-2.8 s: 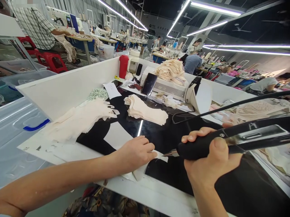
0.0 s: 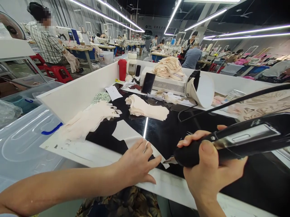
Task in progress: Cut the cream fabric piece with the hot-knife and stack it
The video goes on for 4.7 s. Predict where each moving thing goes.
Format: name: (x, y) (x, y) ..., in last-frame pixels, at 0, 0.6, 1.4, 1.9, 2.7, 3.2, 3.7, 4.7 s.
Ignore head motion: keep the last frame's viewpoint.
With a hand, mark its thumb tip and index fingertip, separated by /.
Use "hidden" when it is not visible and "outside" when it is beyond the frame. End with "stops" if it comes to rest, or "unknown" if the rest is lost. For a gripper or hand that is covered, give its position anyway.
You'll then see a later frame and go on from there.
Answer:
black corded hot-knife cutter: (238, 140) (220, 125) (209, 117) (204, 113) (201, 111) (198, 111) (205, 111) (236, 130)
left hand: (154, 183)/(159, 155) (155, 185)/(159, 155) (156, 185)/(160, 157) (154, 185)/(160, 158) (153, 184)/(157, 157) (153, 184)/(157, 157) (136, 146)/(143, 148) (150, 160)/(151, 165)
right hand: (200, 134)/(222, 130) (190, 122)/(208, 120) (184, 117)/(199, 112) (180, 113)/(191, 112) (175, 113)/(186, 113) (170, 114)/(183, 114) (181, 113)/(190, 113) (200, 127)/(211, 122)

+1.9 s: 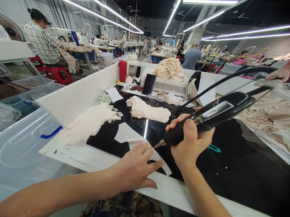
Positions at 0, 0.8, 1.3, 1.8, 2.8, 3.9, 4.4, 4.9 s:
black corded hot-knife cutter: (211, 117) (207, 115) (204, 114) (211, 115) (246, 135) (242, 136) (240, 137) (230, 126)
cream fabric piece: (140, 143) (140, 144) (140, 144) (142, 150) (143, 149) (141, 147) stops
left hand: (157, 191)/(163, 162) (156, 189)/(160, 161) (157, 190)/(160, 161) (138, 150)/(145, 151) (153, 164)/(154, 170) (157, 161)/(160, 161) stops
right hand: (185, 117)/(196, 115) (179, 116)/(190, 116) (174, 117)/(187, 117) (186, 116)/(194, 116) (208, 132)/(217, 125) (205, 133)/(215, 126) (203, 134)/(214, 126) (199, 125)/(211, 119)

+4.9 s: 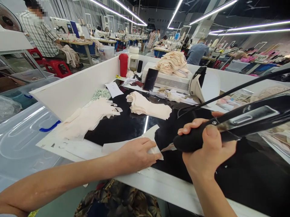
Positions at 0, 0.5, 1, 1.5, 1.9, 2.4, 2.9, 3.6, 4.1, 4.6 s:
black corded hot-knife cutter: (236, 124) (227, 120) (217, 114) (237, 137) (243, 136) (238, 130) (234, 125) (233, 129) (234, 131) (227, 129)
cream fabric piece: (138, 143) (138, 143) (139, 143) (147, 165) (147, 164) (147, 163) (148, 164) (151, 164) stops
left hand: (155, 158)/(159, 156) (156, 160)/(160, 156) (155, 160)/(161, 156) (160, 174)/(156, 167) (154, 166)/(155, 159) (154, 166)/(156, 160) (153, 169)/(157, 160) (153, 152)/(157, 153) (149, 152)/(153, 152) (147, 158)/(152, 156)
right hand: (201, 122)/(215, 116) (194, 119)/(209, 114) (190, 114)/(203, 111) (199, 132)/(213, 125) (200, 132)/(213, 124) (200, 127)/(214, 121) (197, 123)/(211, 118) (195, 126)/(207, 121) (195, 128)/(208, 122) (193, 125)/(208, 119)

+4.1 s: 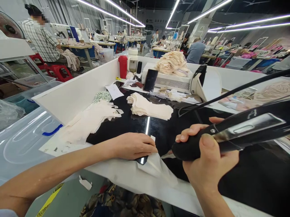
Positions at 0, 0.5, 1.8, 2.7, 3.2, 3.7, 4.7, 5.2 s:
black corded hot-knife cutter: (238, 133) (235, 130) (248, 120) (280, 119) stops
cream fabric piece: (154, 166) (154, 164) (151, 163) (181, 199) (158, 173) (126, 179) (156, 92) (149, 107)
left hand: (152, 154)/(156, 154) (150, 160)/(155, 157) (150, 146)/(154, 146) (185, 167)/(174, 163) (146, 146)/(141, 147) (145, 156)/(135, 146) (144, 93)/(143, 94) (134, 107)/(139, 109)
right hand: (198, 129)/(210, 122) (196, 126)/(211, 119) (208, 119)/(224, 116) (193, 134)/(163, 141) (154, 153)/(149, 156) (134, 160)/(133, 150) (170, 98)/(165, 97) (165, 115)/(158, 112)

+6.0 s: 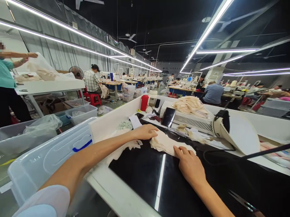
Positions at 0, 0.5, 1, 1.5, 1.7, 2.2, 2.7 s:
cream fabric piece: (117, 146) (117, 146) (117, 146) (118, 147) (118, 147) (136, 155) (152, 212)
left hand: (155, 135)/(157, 133) (127, 136)/(126, 132) (128, 135)/(126, 131) (129, 144)/(129, 142) (129, 141)/(128, 143) (140, 138)/(137, 142) (172, 176)/(160, 178)
right hand: (185, 157)/(174, 147) (173, 170)/(161, 159) (167, 177)/(156, 170) (168, 179)/(156, 174) (168, 180)/(156, 175) (161, 174)/(159, 161) (159, 200)/(151, 196)

